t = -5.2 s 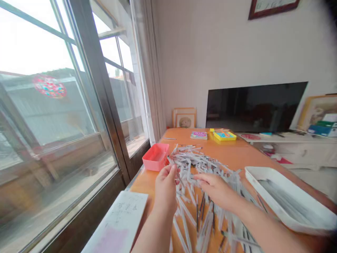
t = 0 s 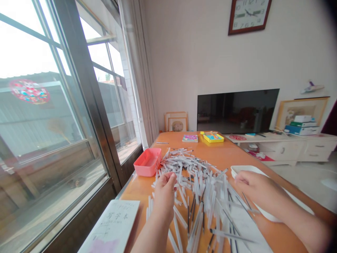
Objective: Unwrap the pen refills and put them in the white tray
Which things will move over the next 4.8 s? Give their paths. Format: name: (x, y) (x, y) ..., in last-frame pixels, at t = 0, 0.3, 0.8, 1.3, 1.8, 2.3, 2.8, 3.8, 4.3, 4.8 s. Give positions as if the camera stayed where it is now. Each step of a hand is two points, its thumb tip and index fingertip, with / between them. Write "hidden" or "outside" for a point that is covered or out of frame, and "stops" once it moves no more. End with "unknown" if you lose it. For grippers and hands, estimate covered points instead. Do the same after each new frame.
clear plastic refill sleeve: hidden hidden hidden (185, 180) (170, 174) (171, 173) (173, 172) (164, 169) (175, 175) (177, 177)
thin black pen refill: hidden hidden hidden hidden hidden hidden hidden hidden (200, 158) (207, 162)
left hand: (176, 173)/(175, 176) (174, 173)/(174, 176) (177, 177)/(178, 176) (180, 185)/(186, 181) (172, 177)/(174, 176) (173, 177)/(174, 177) (173, 177)/(174, 176) (167, 173)/(169, 173) (176, 178)/(177, 178) (176, 181)/(178, 177)

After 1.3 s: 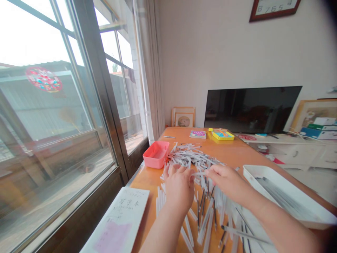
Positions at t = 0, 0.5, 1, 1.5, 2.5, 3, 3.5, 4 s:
clear plastic refill sleeve: (198, 174) (182, 167) (183, 166) (184, 166) (175, 162) (187, 168) (188, 170) (198, 173)
thin black pen refill: hidden hidden hidden hidden hidden (215, 153) (224, 158) (209, 166)
left hand: (193, 178)/(199, 175) (185, 170)/(185, 169) (185, 170)/(186, 170) (185, 170)/(186, 170) (180, 166)/(180, 165) (188, 172)/(189, 172) (187, 174)/(189, 170) (196, 177)/(199, 175)
right hand: (208, 174)/(211, 183) (202, 184)/(202, 187) (197, 171)/(200, 172) (199, 188)/(203, 190) (193, 195)/(193, 198) (223, 153)/(223, 161) (233, 154)/(241, 164) (213, 162)/(217, 171)

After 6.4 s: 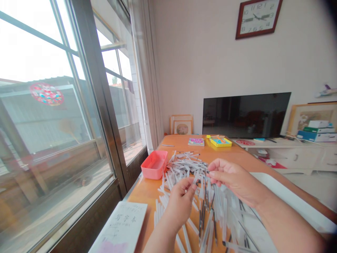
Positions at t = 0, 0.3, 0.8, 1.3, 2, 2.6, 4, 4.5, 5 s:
clear plastic refill sleeve: (194, 183) (195, 182) (197, 183) (198, 184) (200, 185) stops
thin black pen refill: (203, 175) (202, 175) (203, 177) (201, 181) (201, 185) stops
left hand: (197, 186)/(201, 184) (198, 187)/(201, 183) (198, 188)/(202, 185) (197, 189)/(201, 186) (197, 192)/(202, 189) (198, 191)/(202, 192) (201, 193)/(205, 197) (203, 196)/(205, 204) (202, 196)/(203, 202)
right hand: (211, 174)/(210, 172) (210, 176)/(207, 174) (208, 177)/(205, 175) (208, 179)/(205, 179) (207, 182)/(207, 184) (206, 173)/(211, 184) (207, 176)/(213, 184) (208, 176)/(216, 186) (205, 174)/(214, 183)

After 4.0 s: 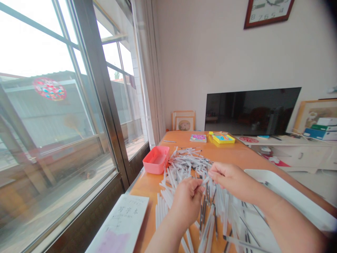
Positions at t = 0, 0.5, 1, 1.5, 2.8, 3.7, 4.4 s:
clear plastic refill sleeve: (204, 181) (206, 183) (204, 181) (204, 182) (175, 173) (190, 183) (197, 185)
thin black pen refill: (204, 181) (206, 183) (204, 181) (204, 182) (175, 173) (190, 183) (197, 185)
left hand: (203, 189)/(207, 193) (205, 191)/(207, 199) (204, 191)/(205, 198) (202, 190)/(201, 198) (177, 169)/(177, 172) (188, 173)/(188, 179) (192, 172)/(193, 179)
right hand: (210, 172)/(215, 180) (210, 172)/(219, 182) (207, 170)/(216, 179) (207, 169)/(215, 179) (194, 184)/(195, 189) (198, 194)/(197, 200) (201, 192)/(202, 200)

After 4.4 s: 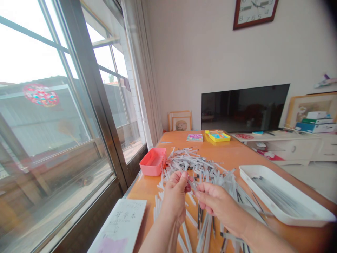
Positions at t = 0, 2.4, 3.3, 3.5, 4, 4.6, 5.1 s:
clear plastic refill sleeve: hidden hidden hidden hidden (193, 183) (183, 172) (183, 172)
left hand: (186, 172)/(188, 179) (182, 172)/(181, 173) (178, 173)/(179, 175) (178, 173)/(179, 174) (190, 188)/(196, 184) (185, 180)/(184, 175) (186, 179)/(186, 177)
right hand: (196, 191)/(197, 199) (242, 185)/(246, 191) (200, 182)/(201, 184) (200, 181)/(202, 183) (194, 177)/(199, 185) (202, 178)/(205, 179) (201, 177)/(203, 180)

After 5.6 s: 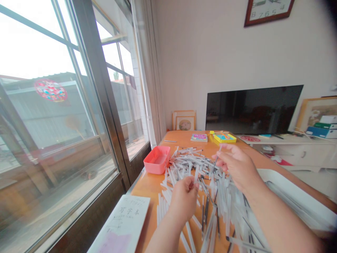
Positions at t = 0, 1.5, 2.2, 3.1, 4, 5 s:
clear plastic refill sleeve: (196, 176) (189, 170) (183, 169) (188, 173) (207, 181) (207, 186)
thin black pen refill: (216, 159) (204, 171) (193, 178) (197, 175) (212, 171) (211, 177)
left hand: (199, 186)/(200, 192) (193, 179)/(193, 178) (188, 176)/(187, 174) (194, 180)/(196, 179) (211, 191)/(214, 199) (210, 193)/(214, 201)
right hand: (217, 152)/(219, 147) (206, 168)/(205, 173) (197, 179)/(193, 180) (202, 176)/(199, 174) (218, 172)/(214, 169) (217, 174)/(213, 175)

